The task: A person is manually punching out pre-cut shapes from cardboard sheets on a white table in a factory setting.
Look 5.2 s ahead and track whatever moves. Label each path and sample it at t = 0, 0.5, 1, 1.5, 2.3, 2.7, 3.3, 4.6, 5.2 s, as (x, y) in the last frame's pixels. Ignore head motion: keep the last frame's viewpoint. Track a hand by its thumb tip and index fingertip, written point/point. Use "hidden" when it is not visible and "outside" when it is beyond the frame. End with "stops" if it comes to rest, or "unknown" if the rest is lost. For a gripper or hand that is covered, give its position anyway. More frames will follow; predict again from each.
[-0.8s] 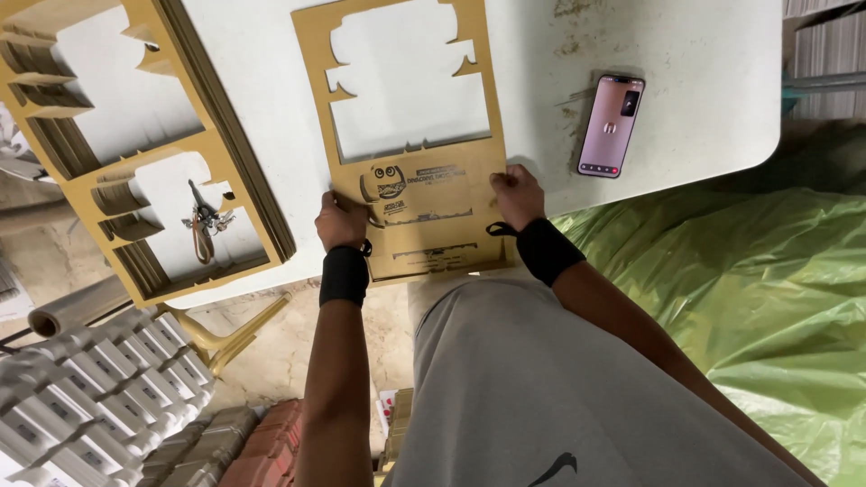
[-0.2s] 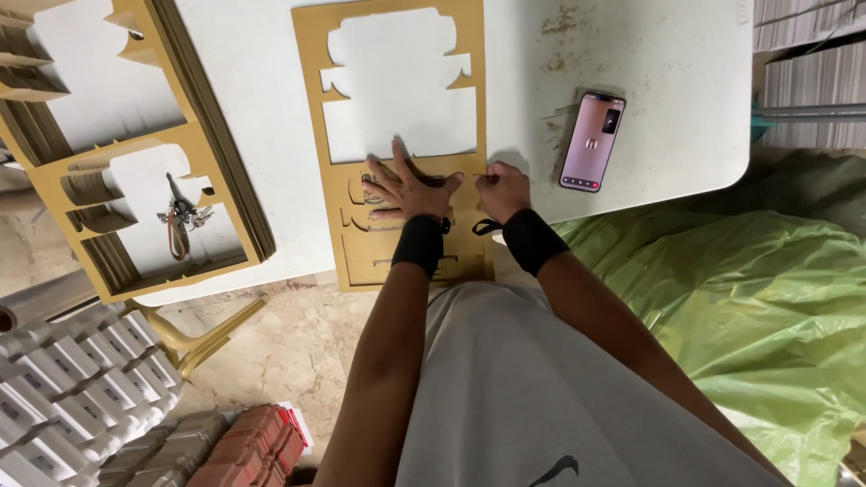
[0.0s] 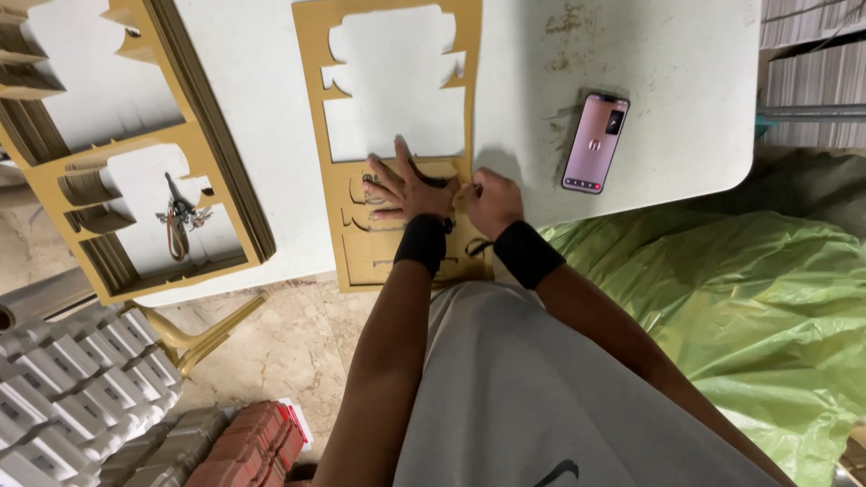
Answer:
left hand: (461, 176)/(392, 140) (460, 181)/(397, 140) (458, 183)/(400, 141) (460, 181)/(401, 140) (462, 179)/(394, 141) (476, 200)/(405, 152) (469, 199)/(393, 159) (465, 230)/(422, 165) (458, 225)/(427, 161)
right hand: (472, 186)/(479, 192) (450, 175)/(471, 191) (451, 183)/(479, 196) (458, 175)/(481, 192) (478, 206)/(488, 189) (481, 209)/(481, 206) (479, 209)/(484, 210) (481, 221)/(486, 218) (462, 238)/(474, 224)

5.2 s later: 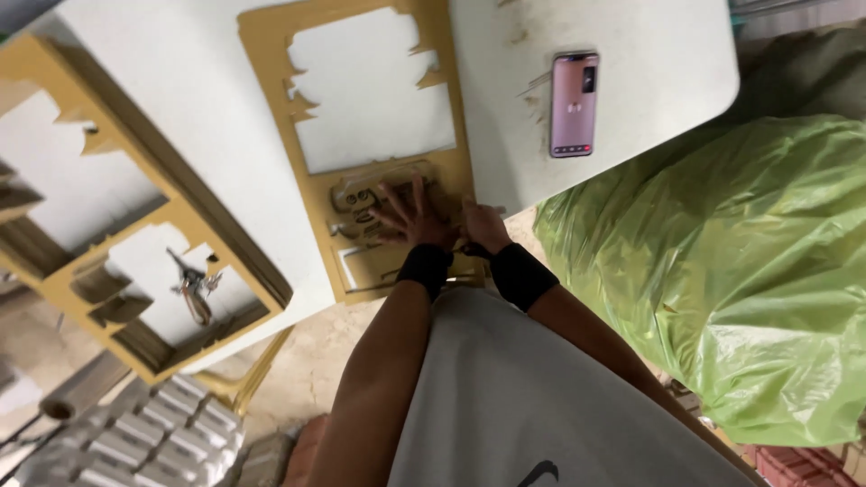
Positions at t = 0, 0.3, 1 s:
right hand: (463, 230)/(471, 213) (467, 207)/(469, 220) (446, 192)/(459, 196)

